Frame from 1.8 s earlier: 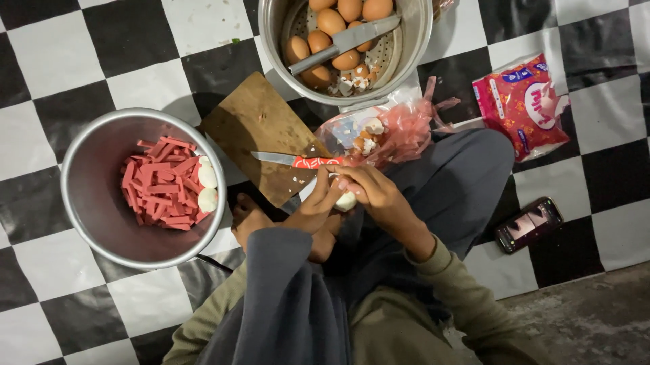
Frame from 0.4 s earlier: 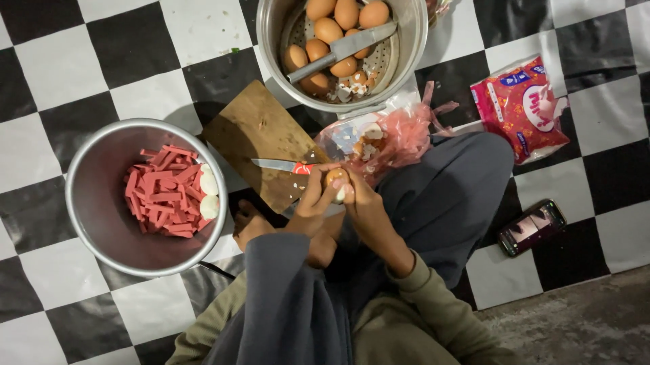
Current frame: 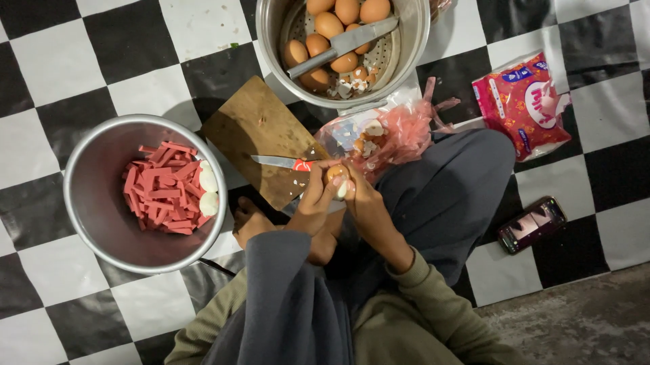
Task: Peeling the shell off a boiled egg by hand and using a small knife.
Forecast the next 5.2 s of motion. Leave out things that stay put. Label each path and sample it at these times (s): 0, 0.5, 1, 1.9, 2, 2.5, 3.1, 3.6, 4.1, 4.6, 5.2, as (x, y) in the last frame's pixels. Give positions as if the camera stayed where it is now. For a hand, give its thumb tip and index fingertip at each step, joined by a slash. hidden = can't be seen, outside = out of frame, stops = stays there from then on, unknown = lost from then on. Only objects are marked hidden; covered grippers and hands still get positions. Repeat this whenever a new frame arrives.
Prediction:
left hand: (339, 178)/(340, 163) (339, 178)/(339, 164) (334, 174)/(336, 160) (339, 176)/(336, 167) (339, 178)/(336, 168) (327, 170)/(330, 163) (324, 169)/(326, 165) (326, 167)/(328, 163) (331, 171)/(331, 160) (337, 175)/(338, 165) (333, 173)/(336, 159)
right hand: (347, 183)/(341, 161) (349, 182)/(342, 158) (359, 181)/(347, 157) (356, 180)/(346, 165) (358, 181)/(349, 167) (363, 174)/(354, 169) (349, 177)/(351, 174) (352, 175)/(353, 176) (367, 166)/(365, 167) (352, 179)/(348, 165) (361, 175)/(354, 167)

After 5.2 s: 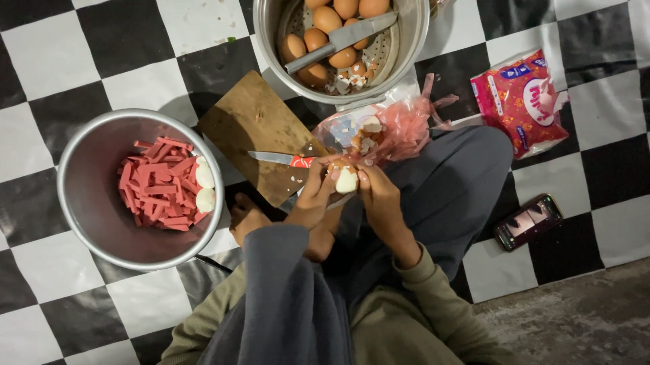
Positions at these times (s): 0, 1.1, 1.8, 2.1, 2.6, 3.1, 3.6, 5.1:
left hand: (332, 170)/(335, 156) (332, 171)/(329, 155) (329, 168)/(335, 154) (338, 173)/(342, 155) (344, 179)/(345, 163) (342, 176)/(348, 160) (331, 177)/(343, 162) (340, 179)/(350, 163)
right hand: (360, 172)/(353, 165) (360, 177)/(351, 165) (368, 167)/(363, 161) (370, 165)/(371, 147) (353, 178)/(347, 160) (360, 175)/(351, 161) (374, 164)/(370, 162) (347, 186)/(351, 167)

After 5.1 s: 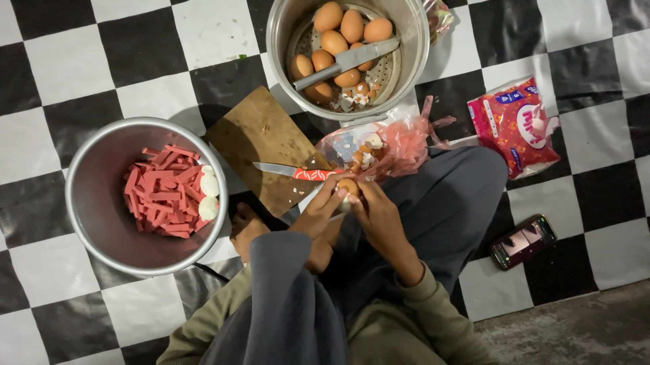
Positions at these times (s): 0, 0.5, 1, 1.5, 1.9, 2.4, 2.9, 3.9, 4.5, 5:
right hand: (351, 198)/(355, 180) (352, 194)/(351, 184) (367, 183)/(364, 172) (351, 183)/(349, 183) (376, 169)/(374, 164) (363, 180)/(364, 181) (359, 187)/(361, 192) (352, 194)/(357, 195) (361, 185)/(367, 189) (372, 179)/(377, 186)

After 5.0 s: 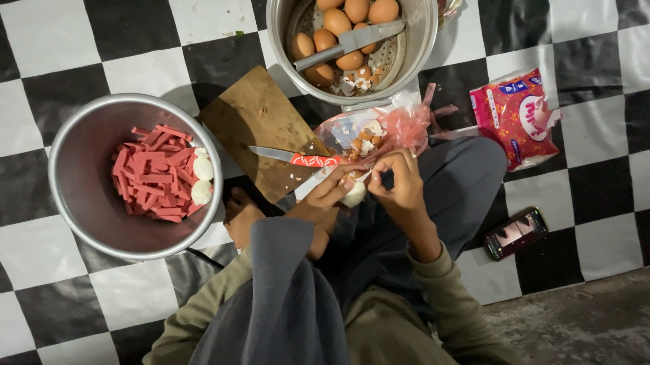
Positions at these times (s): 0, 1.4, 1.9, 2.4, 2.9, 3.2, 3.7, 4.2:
partly peeled boiled egg: (352, 191) (346, 188) (343, 184) (341, 182) (337, 178) (333, 180) (330, 176) (331, 174)
left hand: (351, 178)/(363, 164) (364, 200)/(347, 159) (356, 194)/(346, 165) (358, 195)/(346, 166) (353, 196)/(340, 160) (326, 170)/(328, 157) (319, 162)/(323, 153) (319, 162)/(321, 152)
right hand: (376, 168)/(381, 176) (367, 172)/(359, 164) (351, 184)/(348, 162) (360, 176)/(353, 169) (379, 159)/(376, 158) (334, 185)/(345, 167) (346, 176)/(340, 163) (351, 171)/(339, 153)

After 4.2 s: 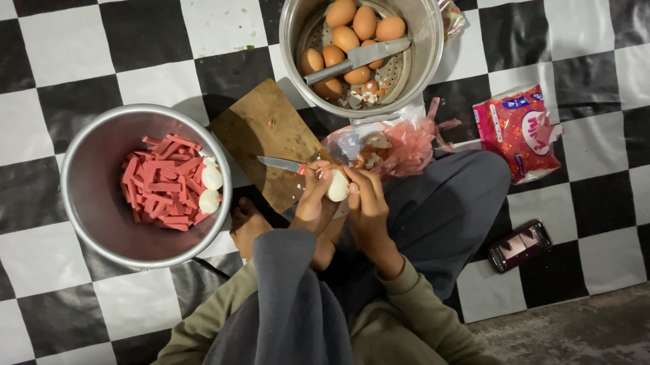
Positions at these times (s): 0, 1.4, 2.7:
right hand: (356, 182)/(344, 164) (353, 178)/(353, 174) (342, 186)/(345, 180)

